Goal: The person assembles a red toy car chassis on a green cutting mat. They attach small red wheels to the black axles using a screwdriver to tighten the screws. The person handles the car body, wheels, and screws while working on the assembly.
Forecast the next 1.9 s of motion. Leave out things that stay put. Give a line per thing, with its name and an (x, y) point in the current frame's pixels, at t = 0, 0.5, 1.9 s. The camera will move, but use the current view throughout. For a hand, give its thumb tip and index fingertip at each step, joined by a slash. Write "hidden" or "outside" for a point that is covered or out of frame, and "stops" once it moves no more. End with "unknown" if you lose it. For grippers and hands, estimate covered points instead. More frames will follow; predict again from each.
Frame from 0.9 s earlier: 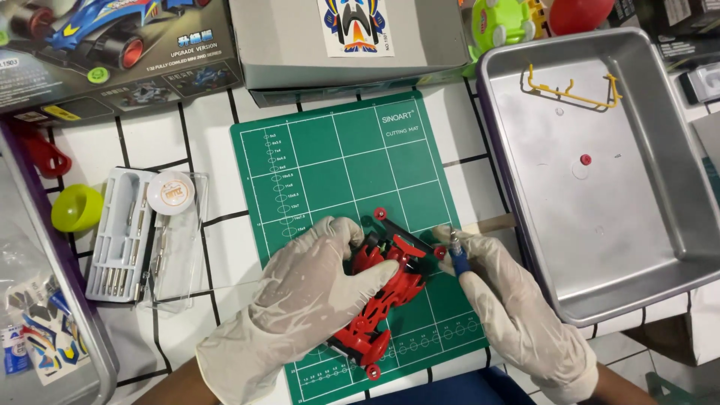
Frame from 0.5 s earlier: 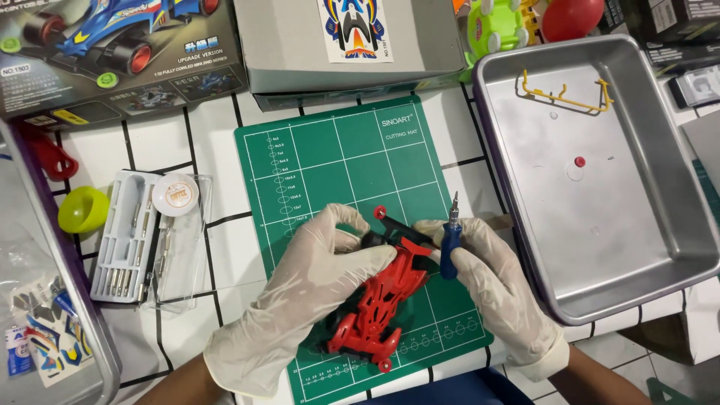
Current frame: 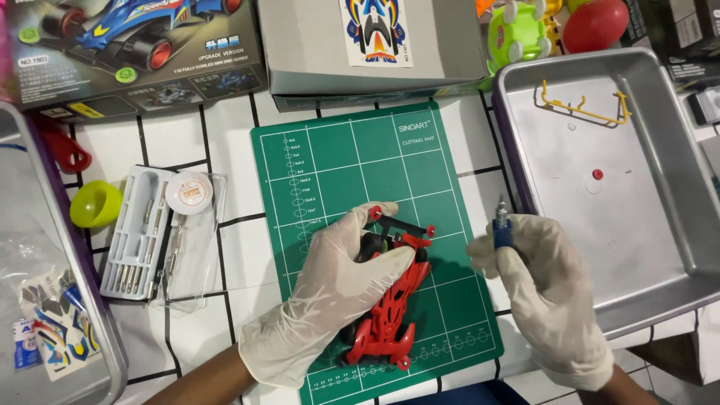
blue-handled screwdriver: (503, 231) (450, 255) (433, 238)
right hand: (500, 251)/(499, 227) (447, 259)/(451, 237) (439, 249)/(429, 212)

